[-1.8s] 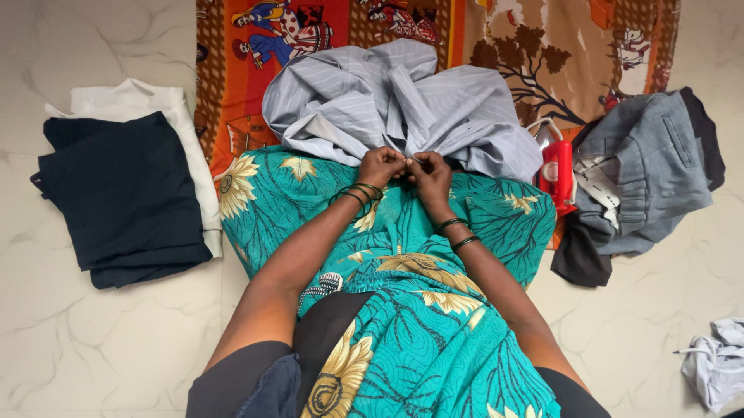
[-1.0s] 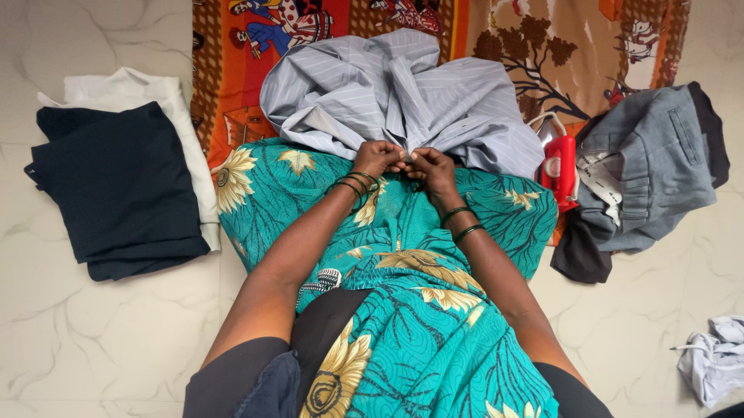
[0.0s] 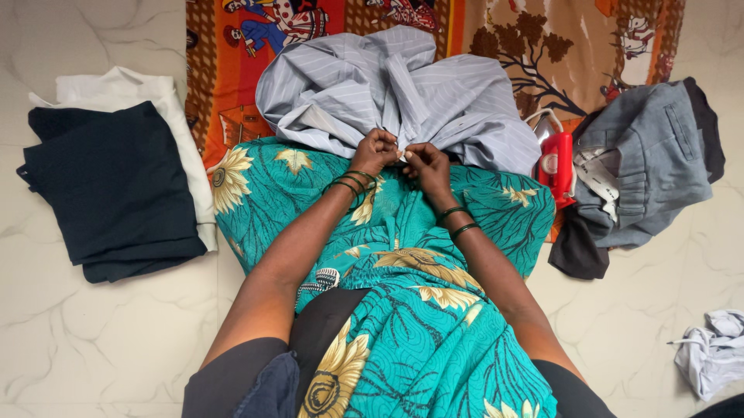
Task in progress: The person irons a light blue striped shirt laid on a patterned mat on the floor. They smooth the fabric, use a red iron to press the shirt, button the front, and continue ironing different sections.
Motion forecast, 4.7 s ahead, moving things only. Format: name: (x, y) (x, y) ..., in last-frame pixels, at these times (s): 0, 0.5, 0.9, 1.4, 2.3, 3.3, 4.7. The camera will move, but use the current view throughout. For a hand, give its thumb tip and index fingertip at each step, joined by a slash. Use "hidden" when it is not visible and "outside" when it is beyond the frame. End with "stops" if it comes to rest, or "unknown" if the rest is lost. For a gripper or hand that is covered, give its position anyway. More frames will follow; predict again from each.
light blue striped shirt: (395, 96) (395, 102) (395, 105) (394, 108) (398, 114) (400, 119) (405, 117)
left hand: (400, 152)/(393, 140) (397, 150)/(394, 141) (372, 161)/(374, 138) (373, 137)/(365, 128) (377, 196)/(369, 189) (364, 217)/(359, 217) (322, 143)/(313, 135)
right hand: (407, 154)/(407, 150) (404, 163)/(408, 150) (430, 162)/(434, 150) (478, 152)/(481, 138) (439, 198)/(446, 195) (434, 221)/(439, 217) (516, 180)/(530, 174)

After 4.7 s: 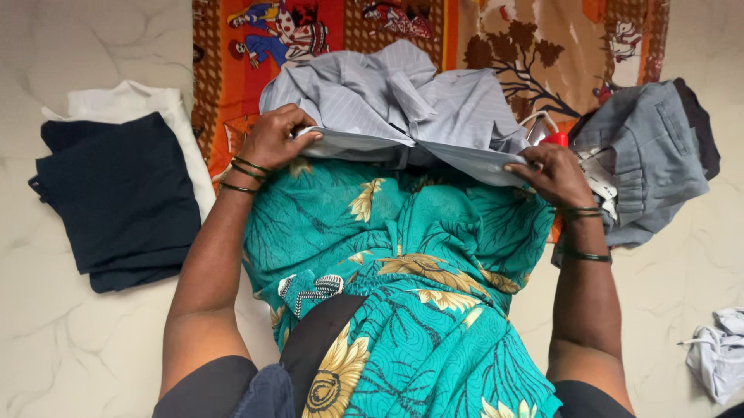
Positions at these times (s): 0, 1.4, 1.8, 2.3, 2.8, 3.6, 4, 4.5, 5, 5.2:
light blue striped shirt: (398, 111) (393, 76) (391, 80) stops
left hand: (317, 139)/(308, 131) (393, 149)/(382, 146) (398, 150)/(389, 149) (398, 145)/(392, 144) (401, 148)/(395, 146) (402, 165)/(394, 160) (399, 171)/(390, 163) (403, 167)/(402, 163) stops
right hand: (508, 171)/(522, 166) (416, 145)/(421, 145) (433, 152)/(427, 137) (425, 150)/(424, 142) (422, 150)/(419, 133) (413, 164)/(416, 154) (418, 168)/(422, 150) (415, 163)/(414, 149) (413, 163)/(420, 150) (414, 158)/(425, 148)

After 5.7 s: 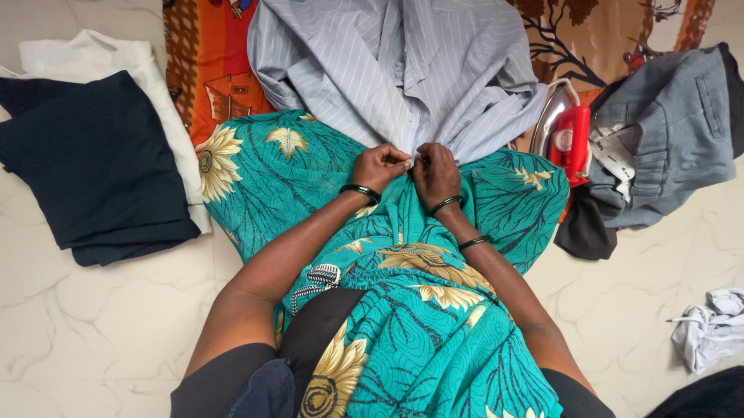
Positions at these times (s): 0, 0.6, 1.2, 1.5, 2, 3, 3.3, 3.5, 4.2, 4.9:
light blue striped shirt: (394, 67) (395, 70) (396, 70) (395, 70) (393, 70) (396, 71) (396, 70) (401, 72) (412, 73) (399, 65)
left hand: (408, 164)/(405, 160) (406, 163)/(405, 158) (407, 160)/(402, 153) (404, 160)/(399, 142) (403, 159)/(400, 135) (404, 159)/(395, 139) (410, 161)/(402, 139) (413, 137)/(408, 125) (420, 54)/(418, 42) (416, 117)/(412, 90)
right hand: (419, 160)/(422, 150) (415, 160)/(423, 152) (418, 161)/(425, 149) (413, 163)/(420, 150) (410, 162)/(413, 149) (411, 162)/(414, 157) (416, 156)/(414, 153) (415, 168)/(421, 150) (568, 157)/(581, 145) (457, 124)/(469, 105)

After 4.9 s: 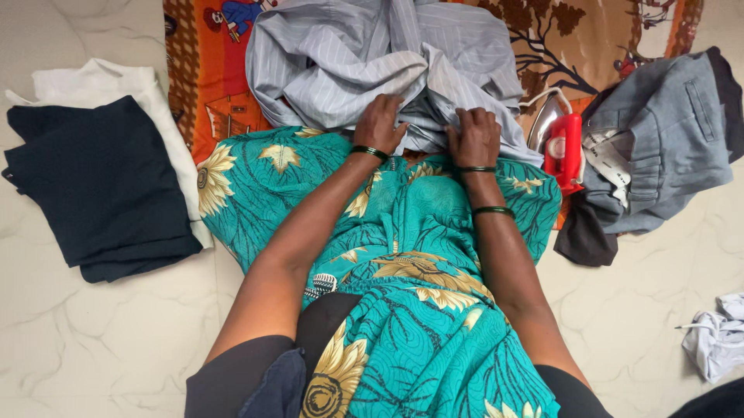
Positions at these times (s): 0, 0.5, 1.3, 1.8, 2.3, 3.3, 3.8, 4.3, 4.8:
left hand: (407, 124)/(402, 99) (386, 120)/(390, 105) (402, 159)/(398, 158) (409, 146)/(404, 146) stops
right hand: (447, 129)/(457, 110) (447, 111)/(454, 109) (418, 148)/(420, 144) (415, 146)/(417, 142) (419, 141)/(419, 139) (419, 147)/(417, 141) (416, 148)/(416, 142) (414, 147)/(418, 144) (409, 150)/(414, 144)

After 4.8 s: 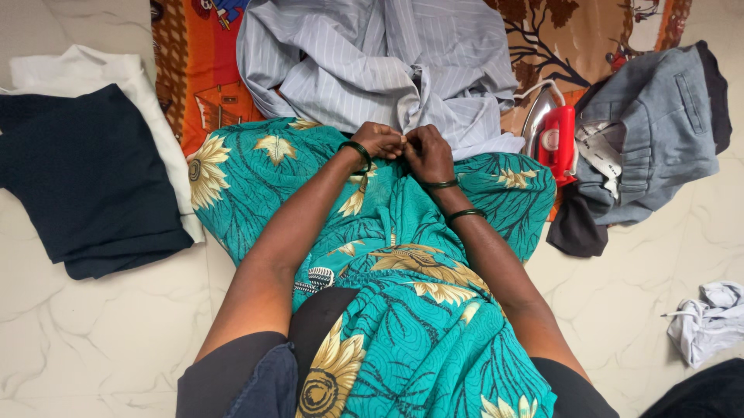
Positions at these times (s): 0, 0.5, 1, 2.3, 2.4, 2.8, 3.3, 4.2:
left hand: (403, 139)/(402, 140) (399, 139)/(398, 140) (401, 139)/(401, 138) (383, 110)/(380, 112) (371, 96)/(367, 97) (382, 57)/(381, 48) (379, 115)/(377, 101) (368, 109)/(357, 98)
right hand: (406, 145)/(411, 139) (406, 147)/(411, 141) (409, 143)/(412, 140) (434, 154)/(440, 140) (473, 152)/(476, 136) (526, 169)/(538, 143) (432, 136)/(434, 130) (398, 127)/(409, 120)

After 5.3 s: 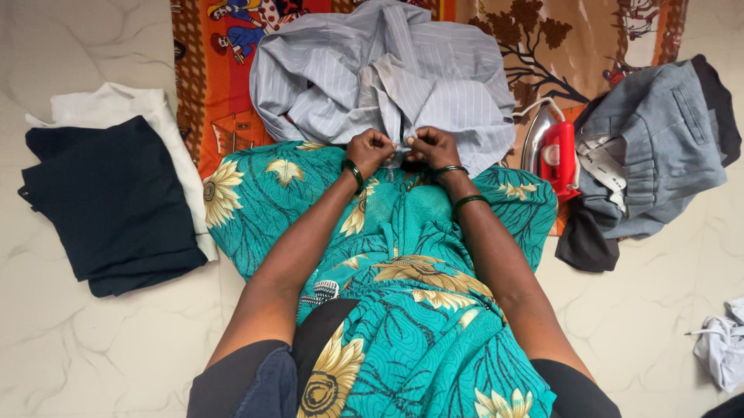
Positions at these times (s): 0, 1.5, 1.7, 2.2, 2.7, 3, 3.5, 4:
left hand: (395, 144)/(388, 143) (401, 147)/(397, 146) (400, 147)/(398, 147) (401, 147)/(399, 149) (398, 146)/(395, 150) (397, 146)/(394, 151) (397, 145)/(394, 150) (364, 126)/(363, 120)
right hand: (412, 140)/(415, 137) (411, 146)/(408, 147) (412, 144)/(409, 147) (405, 153)/(408, 149) (406, 151)/(406, 147) (405, 148)/(406, 147) (402, 149)/(400, 143) (436, 147)/(442, 143)

